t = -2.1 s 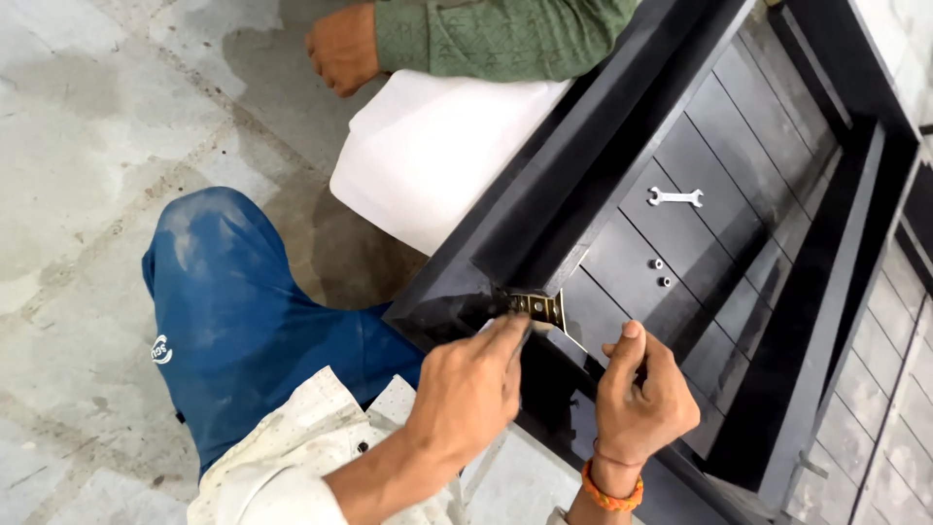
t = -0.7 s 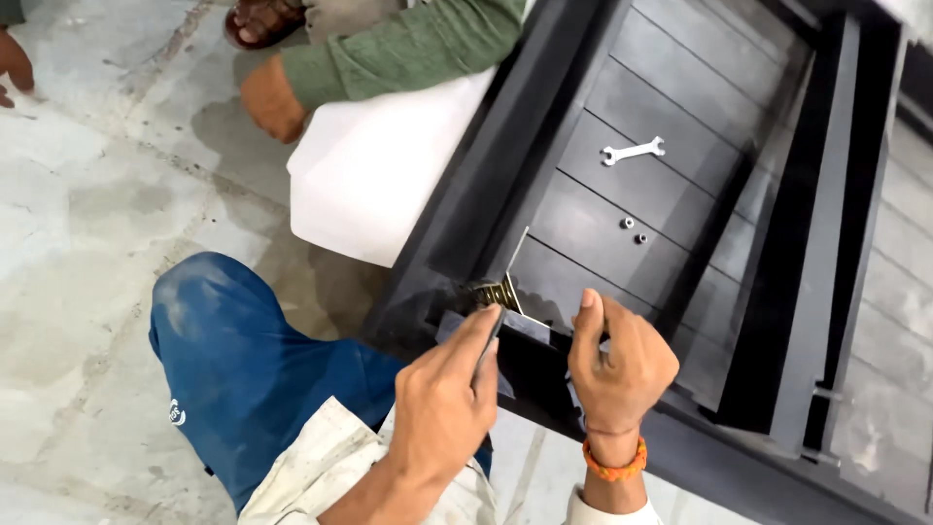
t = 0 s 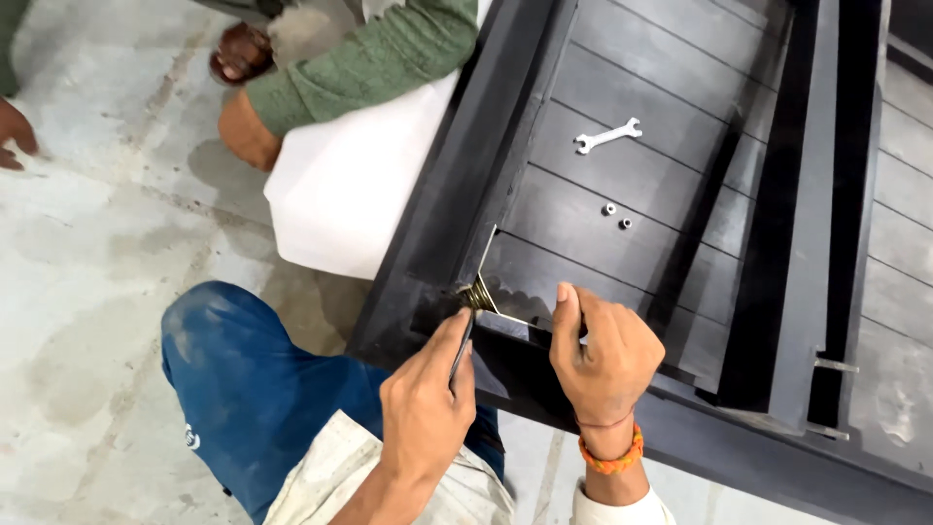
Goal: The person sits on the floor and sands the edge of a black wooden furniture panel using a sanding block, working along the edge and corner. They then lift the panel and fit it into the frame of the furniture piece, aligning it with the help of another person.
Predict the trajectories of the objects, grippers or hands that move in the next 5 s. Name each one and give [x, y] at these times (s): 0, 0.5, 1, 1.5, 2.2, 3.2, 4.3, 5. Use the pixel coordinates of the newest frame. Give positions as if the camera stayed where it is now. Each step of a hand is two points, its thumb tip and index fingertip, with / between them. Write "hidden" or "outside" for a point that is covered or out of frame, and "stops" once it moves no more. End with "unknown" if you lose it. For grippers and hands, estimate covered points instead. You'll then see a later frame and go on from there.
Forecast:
black sanding block: [461, 351] [462, 350] [455, 358] [467, 347] [448, 347] [450, 354] [436, 351] [363, 386]
left hand: [466, 349]/[461, 313] [463, 351]/[457, 313] [459, 354]/[456, 318] [468, 353]/[460, 311] [447, 353]/[442, 317] [441, 356]/[436, 324] [437, 353]/[433, 319] [355, 397]/[356, 337]
right hand: [565, 284]/[568, 296] [559, 284]/[565, 294] [558, 288]/[564, 300] [551, 285]/[555, 298] [547, 282]/[552, 296] [541, 290]/[546, 298] [536, 284]/[540, 296] [479, 449]/[485, 424]

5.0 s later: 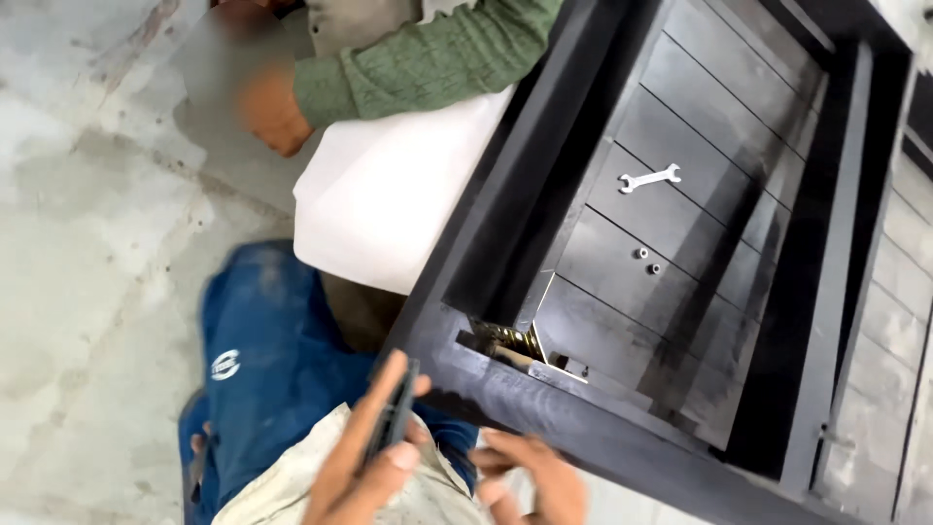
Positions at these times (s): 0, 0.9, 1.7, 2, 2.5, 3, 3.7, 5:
black sanding block: [394, 413] [479, 484] [519, 436] [519, 430] [515, 411] [522, 399] [533, 397] [510, 388]
left hand: [392, 429]/[380, 355] [497, 432]/[508, 375] [492, 434]/[500, 399] [483, 436]/[500, 392] [493, 423]/[502, 389] [498, 405]/[514, 376] [494, 399]/[514, 373] [489, 408]/[507, 375]
right hand: [498, 470]/[504, 444] [433, 507]/[475, 502] [505, 433]/[532, 432] [503, 425]/[519, 429] [501, 408]/[519, 417] [509, 399]/[523, 409] [504, 386]/[520, 389] [503, 390]/[518, 395]

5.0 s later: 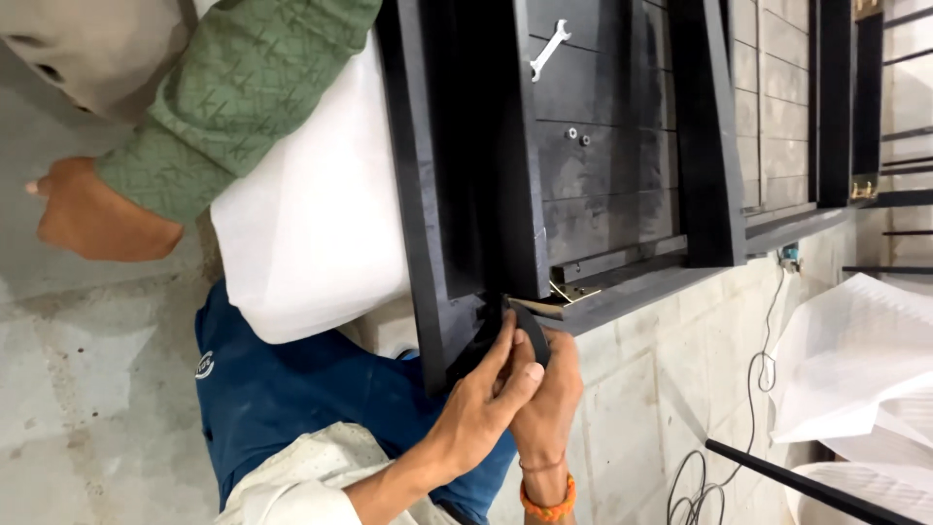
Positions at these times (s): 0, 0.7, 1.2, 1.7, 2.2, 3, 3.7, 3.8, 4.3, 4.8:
black sanding block: [534, 334] [548, 342] [538, 336] [533, 337] [548, 331] [563, 339] [541, 359] [541, 355] [544, 335] [542, 348]
left hand: [541, 373]/[516, 316] [536, 366]/[517, 314] [529, 365]/[515, 312] [538, 370]/[521, 314] [548, 375]/[525, 314] [549, 375]/[524, 308] [536, 397]/[511, 332] [535, 392]/[514, 327] [541, 373]/[521, 312] [532, 368]/[517, 308]
right hand: [530, 339]/[540, 333] [518, 338]/[532, 330] [520, 337]/[533, 335] [531, 336]/[539, 333] [537, 335]/[546, 335] [533, 337]/[545, 329] [519, 357]/[534, 343] [523, 350]/[542, 338] [532, 333]/[542, 337] [519, 338]/[531, 338]

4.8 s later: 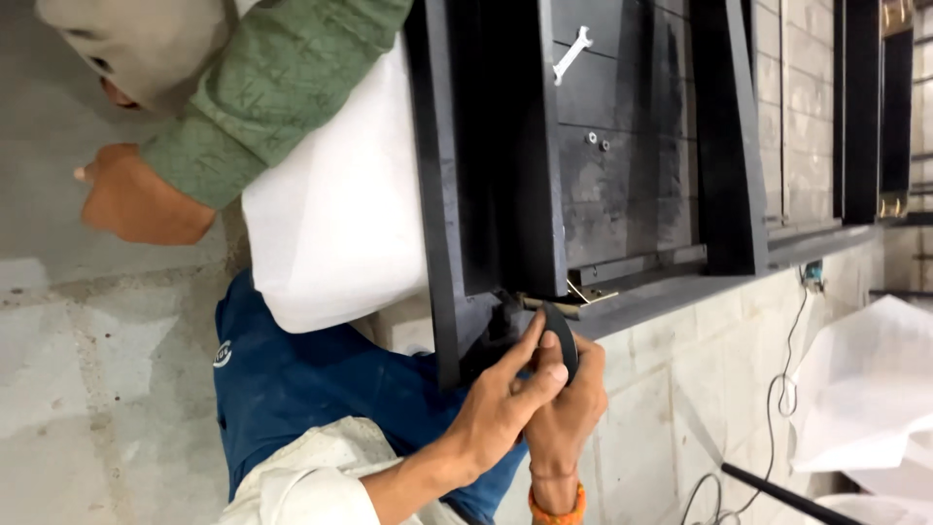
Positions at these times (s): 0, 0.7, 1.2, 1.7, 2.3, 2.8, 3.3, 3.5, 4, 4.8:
black sanding block: [561, 341] [553, 328] [559, 329] [571, 336] [568, 338] [545, 322] [560, 321] [559, 329] [548, 327] [568, 338]

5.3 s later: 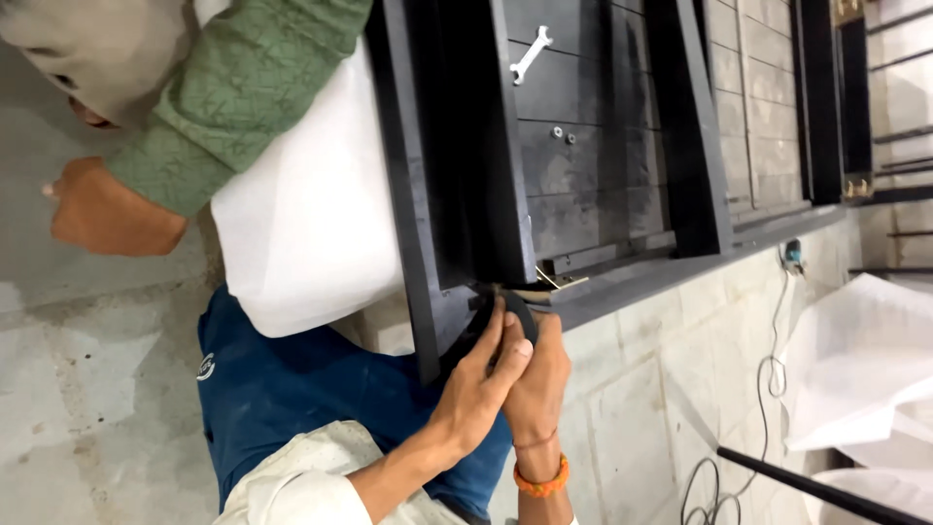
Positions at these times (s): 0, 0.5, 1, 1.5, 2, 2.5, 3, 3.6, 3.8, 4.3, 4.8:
black sanding block: [522, 319] [549, 325] [523, 322] [555, 324] [531, 323] [545, 329] [536, 320] [540, 318] [532, 326] [521, 321] [536, 321]
right hand: [519, 326]/[528, 317] [518, 321]/[528, 320] [527, 326]/[533, 325] [524, 326]/[536, 319] [535, 324]/[546, 323] [516, 325]/[528, 318] [535, 323]/[543, 325] [524, 323]/[534, 326] [517, 324]/[528, 322] [521, 324]/[526, 323] [504, 318]/[517, 316]

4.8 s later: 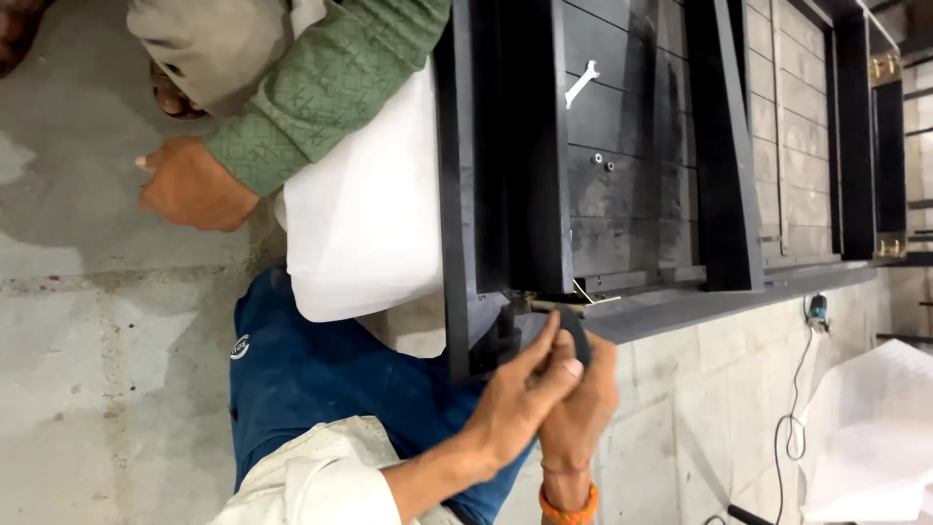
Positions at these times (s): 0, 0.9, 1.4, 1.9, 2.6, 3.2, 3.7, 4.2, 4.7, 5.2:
black sanding block: [574, 337] [559, 329] [565, 323] [554, 324] [560, 330] [555, 329] [580, 340] [555, 336] [565, 341] [578, 345]
left hand: [560, 354]/[553, 318] [554, 351]/[537, 318] [566, 360]/[545, 316] [551, 346]/[536, 314] [554, 350]/[539, 314] [562, 366]/[542, 318] [567, 360]/[547, 313] [566, 375]/[548, 325] [551, 358]/[531, 319] [581, 379]/[555, 320]
right hand: [543, 331]/[554, 331] [544, 328]/[553, 330] [551, 330]/[558, 332] [544, 327]/[552, 324] [547, 332]/[552, 325] [554, 338]/[563, 337] [553, 336]/[560, 333] [561, 339]/[565, 342] [540, 337]/[546, 333] [567, 346]/[573, 347]

